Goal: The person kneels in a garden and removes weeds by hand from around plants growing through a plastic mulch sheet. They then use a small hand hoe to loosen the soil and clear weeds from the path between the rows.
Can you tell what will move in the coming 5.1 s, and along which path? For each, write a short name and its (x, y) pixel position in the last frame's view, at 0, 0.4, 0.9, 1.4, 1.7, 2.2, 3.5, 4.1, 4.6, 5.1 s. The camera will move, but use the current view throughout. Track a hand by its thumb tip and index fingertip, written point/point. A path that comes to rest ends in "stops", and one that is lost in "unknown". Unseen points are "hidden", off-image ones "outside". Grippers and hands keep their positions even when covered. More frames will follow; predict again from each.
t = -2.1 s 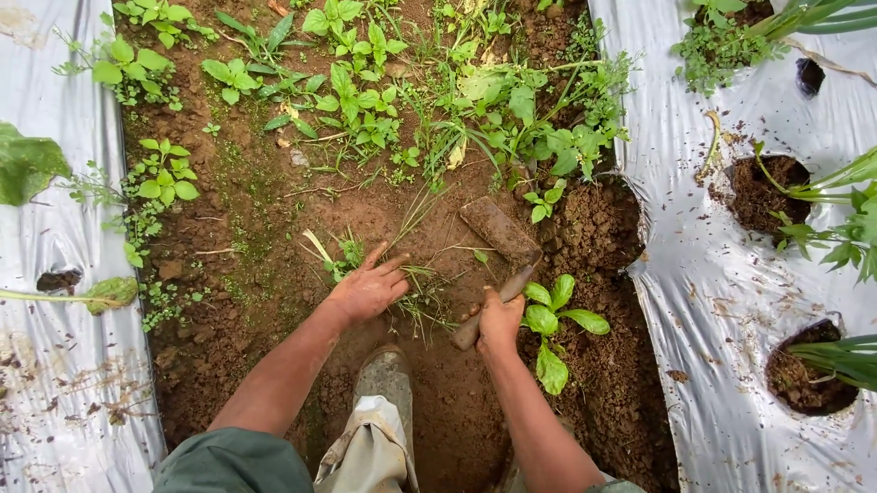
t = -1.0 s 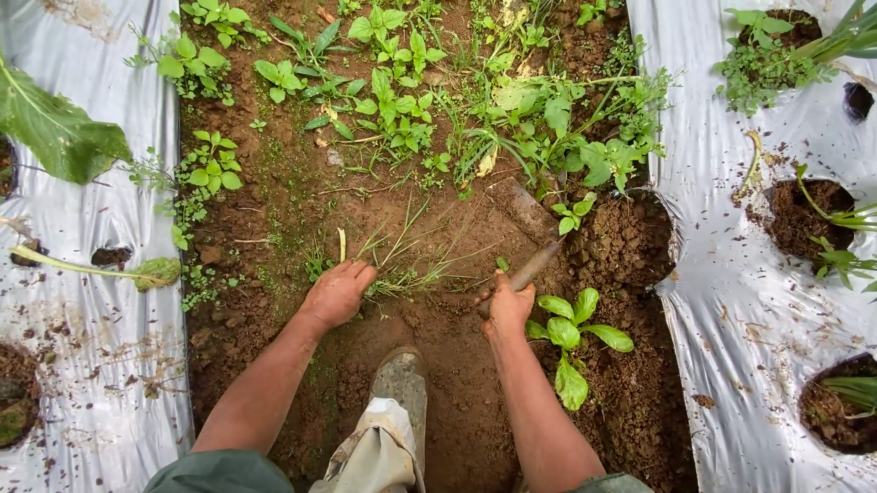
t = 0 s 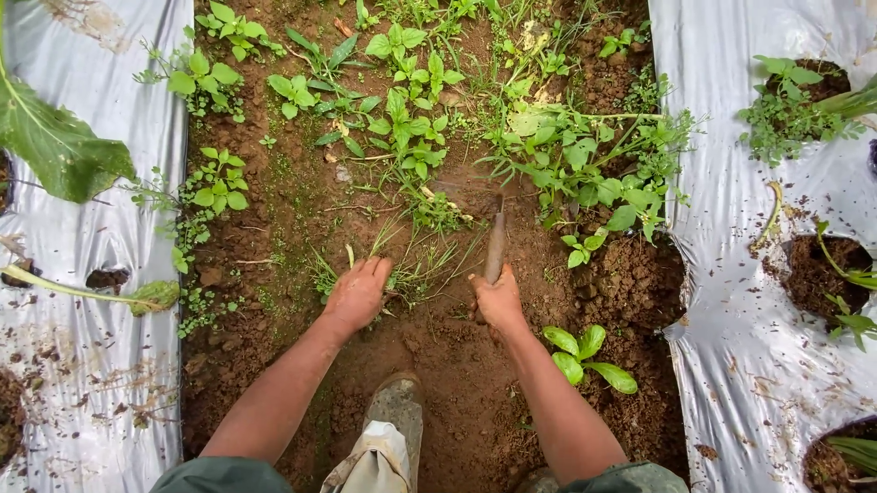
small hand hoe with wooden handle: (493, 222) (503, 246) (452, 283) (530, 258) (518, 243) (479, 227) (511, 211) (454, 201) (471, 202) (423, 205)
bunch of pulled grassy weeds: (397, 277) (400, 271) (395, 261) (388, 281) (383, 283) (380, 274) (374, 266) stops
left hand: (381, 302)/(385, 268) (381, 302)/(383, 272) (401, 284)/(448, 262) (370, 286)/(381, 280) (363, 291)/(374, 279) (353, 290)/(367, 277) (347, 280)/(353, 270) stops
right hand: (477, 275)/(488, 271) (484, 298)/(493, 295) (442, 333)/(453, 327) (488, 305)/(504, 305) (480, 285)/(497, 286) (449, 283)/(464, 279) (467, 243)/(491, 243) (438, 253)/(459, 248) (440, 251)/(453, 246) (413, 261)/(425, 255)

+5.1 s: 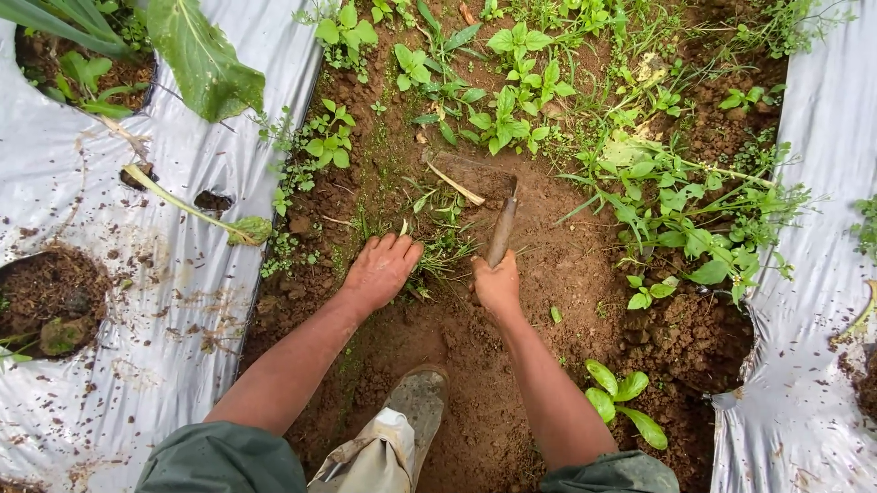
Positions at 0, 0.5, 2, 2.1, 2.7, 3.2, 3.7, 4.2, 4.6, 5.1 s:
small hand hoe with wooden handle: (502, 205) (502, 203) (488, 249) (491, 277) (512, 279) (618, 305) (604, 357) (615, 282) (496, 208) (490, 209)
bunch of pulled grassy weeds: (437, 252) (437, 251) (444, 300) (448, 304) (457, 323) (455, 336) (458, 337) (453, 344) (442, 356) (434, 380)
left hand: (405, 259)/(416, 251) (406, 260)/(415, 252) (399, 321)/(427, 305) (402, 324)/(428, 312) (405, 341)/(429, 333) (395, 335)/(423, 317) (405, 339)/(422, 317) (404, 336)/(424, 327) (400, 347)/(421, 339) (392, 376)/(419, 362)
right hand: (477, 257)/(488, 255) (482, 258)/(492, 256) (477, 312)/(487, 304) (489, 344)/(498, 331) (512, 345)/(519, 339) (573, 340)/(582, 339) (569, 418)/(581, 414) (567, 349)/(586, 347) (479, 272)/(485, 270) (431, 344)/(419, 317)

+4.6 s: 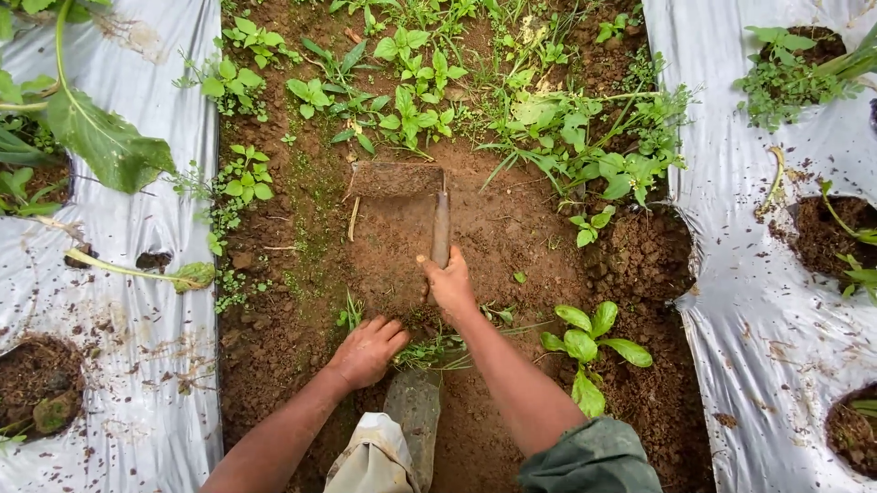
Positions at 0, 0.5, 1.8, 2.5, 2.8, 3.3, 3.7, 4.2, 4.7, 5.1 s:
bunch of pulled grassy weeds: (428, 349) (424, 372) (406, 298) (404, 298) (399, 302) (388, 292) (390, 294) (404, 294) (415, 327) (412, 318)
left hand: (386, 352)/(403, 339) (385, 381)/(407, 360) (391, 328)/(389, 295) (389, 329)/(387, 296) (385, 331)/(383, 296) (377, 322)/(371, 287) (380, 319)/(375, 286) (392, 320)/(387, 286) (386, 343)/(397, 318) (381, 344)/(385, 317)
right hand: (428, 260)/(436, 256) (410, 340)/(392, 319) (528, 325)/(520, 311) (538, 316)/(546, 295) (490, 320)/(495, 296) (472, 265)/(468, 241) (450, 350)/(444, 345) (530, 339)/(541, 300) (472, 375)/(460, 355) (524, 337)/(531, 315)

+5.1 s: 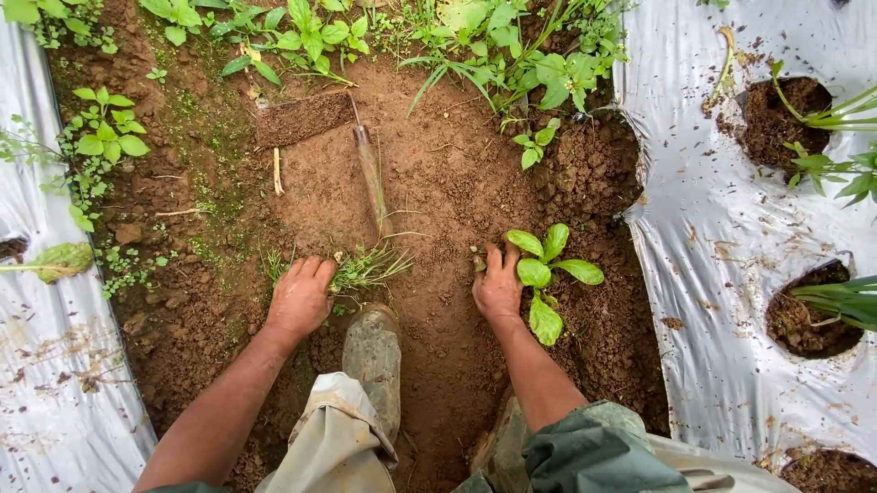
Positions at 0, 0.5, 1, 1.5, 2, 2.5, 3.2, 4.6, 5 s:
bunch of pulled grassy weeds: (359, 270) (313, 250) (474, 287) (457, 309) (489, 332) (636, 344) outside outside outside
left hand: (330, 302)/(329, 273) (299, 297)/(291, 249) (414, 336)/(440, 271) (413, 362)/(422, 299) (442, 374)/(458, 316) (618, 428)/(617, 333) outside outside outside
right hand: (478, 272)/(483, 249) (467, 332)/(461, 327) (505, 270)/(481, 256) (511, 327)/(490, 328) (513, 364)/(495, 363) (593, 381)/(608, 348) outside outside outside

